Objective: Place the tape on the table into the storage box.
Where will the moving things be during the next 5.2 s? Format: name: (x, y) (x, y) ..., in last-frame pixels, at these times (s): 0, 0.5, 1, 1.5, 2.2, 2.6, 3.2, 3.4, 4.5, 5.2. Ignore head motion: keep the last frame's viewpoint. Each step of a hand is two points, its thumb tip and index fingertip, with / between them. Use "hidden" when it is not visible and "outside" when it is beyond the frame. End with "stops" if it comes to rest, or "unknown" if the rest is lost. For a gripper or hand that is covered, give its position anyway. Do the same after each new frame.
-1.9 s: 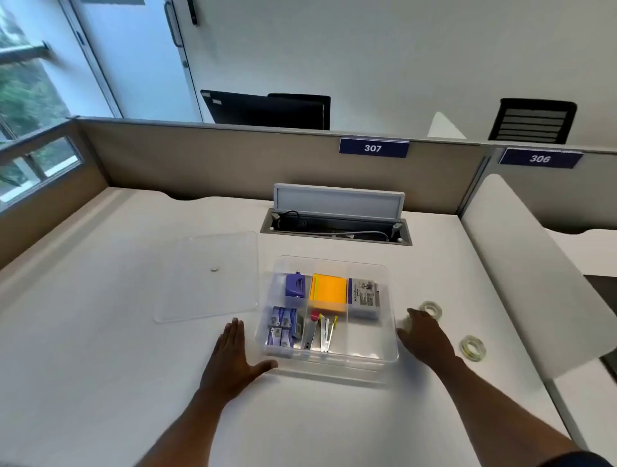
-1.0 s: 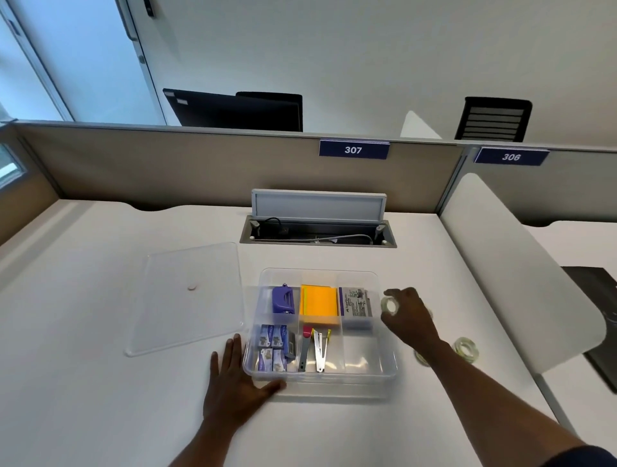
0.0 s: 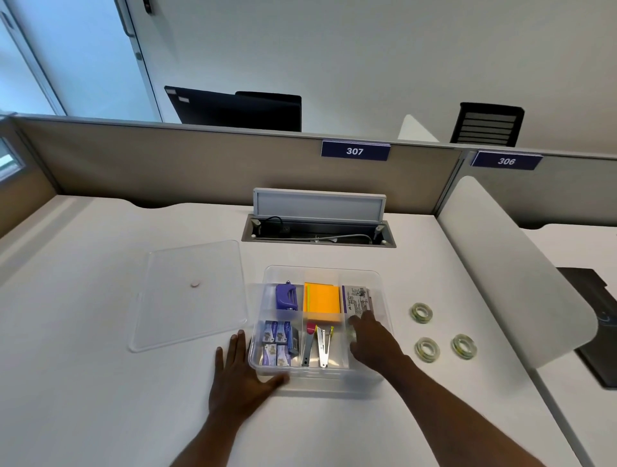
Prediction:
clear tape roll: (427, 349) (401, 344) (377, 339) (356, 335) (357, 360) stops
clear tape roll: (464, 346) (464, 346) (464, 346) (464, 346) (464, 346) (430, 330) (380, 307) (366, 323) (369, 335) (369, 335)
clear tape roll: (421, 312) (421, 312) (421, 312) (421, 312) (421, 312) (421, 312) (421, 312) (421, 312) (416, 309) (409, 315)
right hand: (352, 341)/(350, 320) (418, 318)/(418, 318) (413, 331)/(413, 321) (359, 341)/(355, 331) (437, 328)/(440, 321) (449, 346)/(452, 340) (375, 317)/(375, 299) (366, 333)/(361, 312) (419, 317)/(421, 307) (414, 319)/(413, 307)

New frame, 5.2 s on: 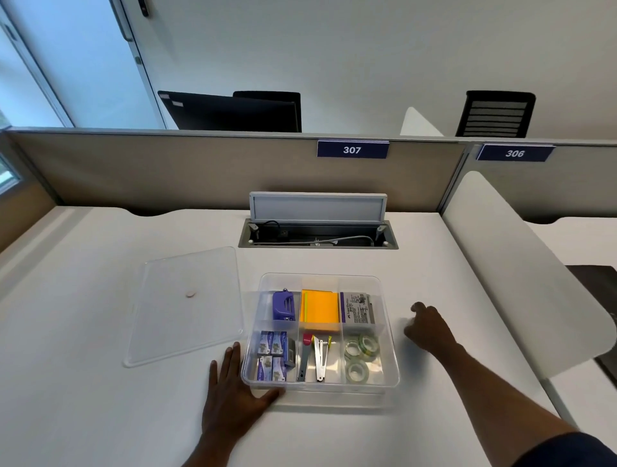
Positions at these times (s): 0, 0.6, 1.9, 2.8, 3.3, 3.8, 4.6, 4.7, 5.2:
clear tape roll: (412, 322) (362, 344) hidden hidden hidden hidden hidden hidden hidden
right hand: (416, 327)/(415, 314) (366, 355)/(357, 340) (357, 364)/(353, 355) (366, 368)/(364, 348) (368, 370)/(364, 350) (369, 367)/(365, 352) (355, 377)/(355, 364) (356, 373)/(352, 360) (358, 366)/(351, 353)

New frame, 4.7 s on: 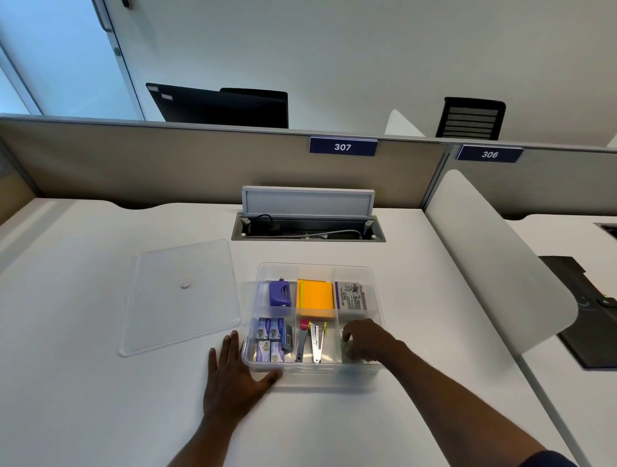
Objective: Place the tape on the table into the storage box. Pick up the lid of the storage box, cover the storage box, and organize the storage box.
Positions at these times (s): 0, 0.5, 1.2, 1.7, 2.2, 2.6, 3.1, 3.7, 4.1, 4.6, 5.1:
left hand: (280, 371)/(245, 334) (280, 372)/(245, 334) (280, 371)/(245, 333) (280, 371)/(244, 335) (280, 371)/(244, 335) (280, 370)/(243, 334) (280, 370)/(243, 332) (280, 371)/(245, 336) (280, 371)/(245, 335) (279, 379)/(241, 332) (199, 328)/(191, 325)
right hand: (351, 354)/(347, 342) (353, 347)/(346, 336) (352, 345)/(351, 343) (351, 344)/(350, 340) (353, 340)/(350, 334) (362, 327)/(361, 324) (346, 335)/(347, 329) (356, 329)/(354, 317) (355, 334)/(355, 327) (345, 305)/(345, 302) (252, 284)/(252, 291)

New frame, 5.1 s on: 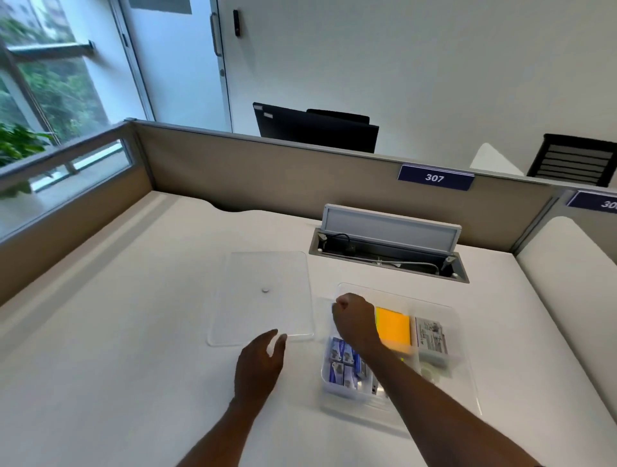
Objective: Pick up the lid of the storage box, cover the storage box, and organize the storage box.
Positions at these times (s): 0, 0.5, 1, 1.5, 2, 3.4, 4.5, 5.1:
clear plastic box lid: (263, 297) (263, 294) (260, 267) (335, 197) (395, 287) (392, 347) (389, 347) (392, 353)
left hand: (284, 336)/(274, 330) (234, 320)/(216, 326) (219, 298)/(214, 296) (275, 238)/(272, 243) (358, 314)/(334, 269) (332, 327)/(329, 319) (335, 304)/(327, 308) (341, 296)/(338, 287)
right hand: (339, 303)/(336, 310) (299, 319)/(297, 319) (307, 292)/(304, 290) (384, 232)/(363, 246) (447, 291)/(441, 283) (462, 347)/(473, 333) (469, 327)/(473, 327) (458, 315)/(453, 305)

